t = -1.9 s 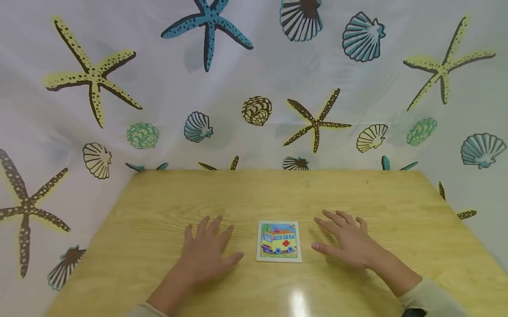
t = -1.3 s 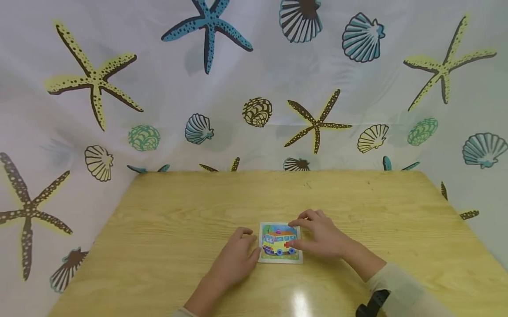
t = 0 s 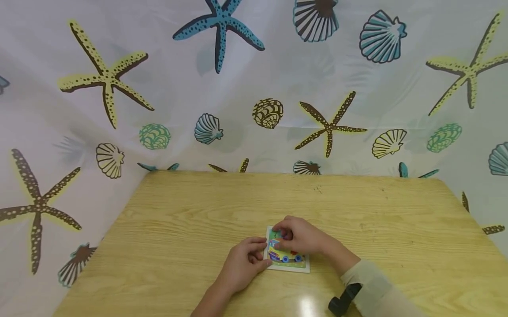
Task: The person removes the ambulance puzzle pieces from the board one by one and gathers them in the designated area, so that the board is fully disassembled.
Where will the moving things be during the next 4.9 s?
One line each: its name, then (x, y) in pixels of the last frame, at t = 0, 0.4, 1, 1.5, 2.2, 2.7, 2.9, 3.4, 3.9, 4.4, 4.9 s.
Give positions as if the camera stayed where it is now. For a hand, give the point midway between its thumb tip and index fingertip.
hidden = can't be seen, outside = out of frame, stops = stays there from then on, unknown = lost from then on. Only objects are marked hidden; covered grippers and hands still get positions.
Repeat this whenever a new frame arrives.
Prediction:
green corner puzzle piece: (274, 235) (272, 235) (273, 235) (274, 234) (276, 235) (288, 232) (297, 231) (316, 232) (317, 234) hidden hidden
right hand: (259, 230) (259, 234) (255, 231) (255, 231) (262, 221) (273, 219) (280, 220) (298, 222) (300, 220) (288, 217) (269, 219)

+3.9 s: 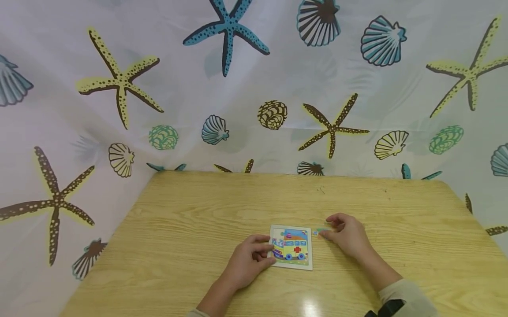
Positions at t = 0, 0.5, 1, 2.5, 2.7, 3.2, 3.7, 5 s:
blue puzzle piece with pink siren: (291, 234) (291, 234) (291, 234) (290, 233) (289, 232) (299, 231) (328, 230) hidden
right hand: (303, 220) (292, 216) (273, 218) (271, 221) (273, 218) (285, 214) (309, 214) (312, 215)

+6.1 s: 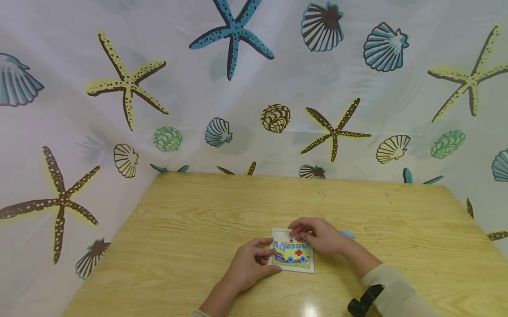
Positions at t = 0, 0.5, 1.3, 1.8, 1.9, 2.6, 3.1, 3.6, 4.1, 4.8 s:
blue and orange corner puzzle piece: hidden hidden (304, 239) (307, 233) (309, 234) (329, 234) (350, 231) (366, 233) (368, 236) (368, 237)
right hand: (278, 224) (276, 228) (280, 234) (285, 223) (287, 223) (308, 222) (329, 219) (342, 222) (344, 226) (305, 222)

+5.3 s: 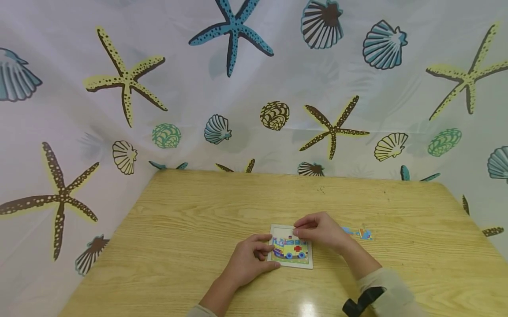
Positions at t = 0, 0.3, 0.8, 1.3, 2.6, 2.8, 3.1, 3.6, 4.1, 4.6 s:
ambulance windshield puzzle piece: (279, 243) (279, 243) (278, 243) (279, 243) (314, 238) (318, 240) (322, 244) stops
right hand: (277, 222) (268, 227) (267, 228) (266, 231) (299, 224) (303, 226) (305, 227) (308, 228) (305, 227) (288, 226)

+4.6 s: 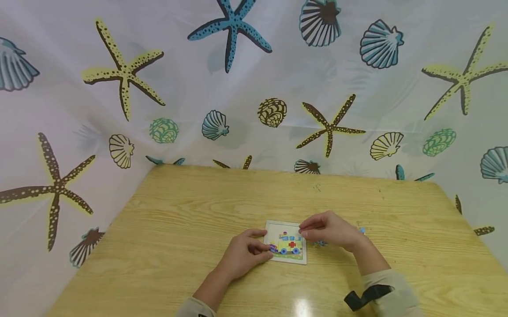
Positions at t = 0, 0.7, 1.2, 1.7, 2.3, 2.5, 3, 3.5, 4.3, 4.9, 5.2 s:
yellow ambulance body puzzle piece: (284, 240) (284, 240) (281, 240) (282, 241) (289, 237) (295, 235) (317, 235) (331, 237) (337, 241) (338, 243) hidden
right hand: (284, 222) (271, 226) (271, 227) (266, 233) (276, 224) (282, 225) (300, 224) (313, 227) (318, 232) (317, 227) (308, 228)

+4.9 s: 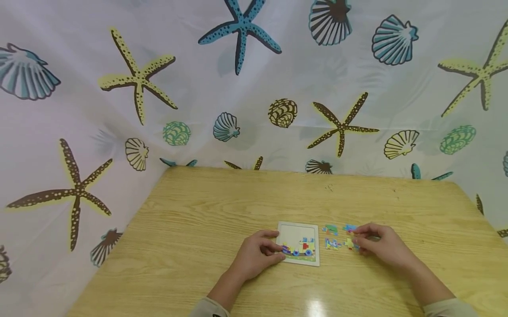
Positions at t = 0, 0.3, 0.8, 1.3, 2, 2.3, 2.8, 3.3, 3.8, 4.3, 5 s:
red cross puzzle piece: (308, 244) (308, 244) (308, 244) (307, 244) (306, 246) (314, 248) (338, 249) (361, 245) (376, 248) (378, 248) hidden
right hand: (329, 228) (320, 228) (299, 233) (290, 235) (290, 229) (298, 230) (320, 230) (339, 228) (351, 230) (354, 234) (333, 228)

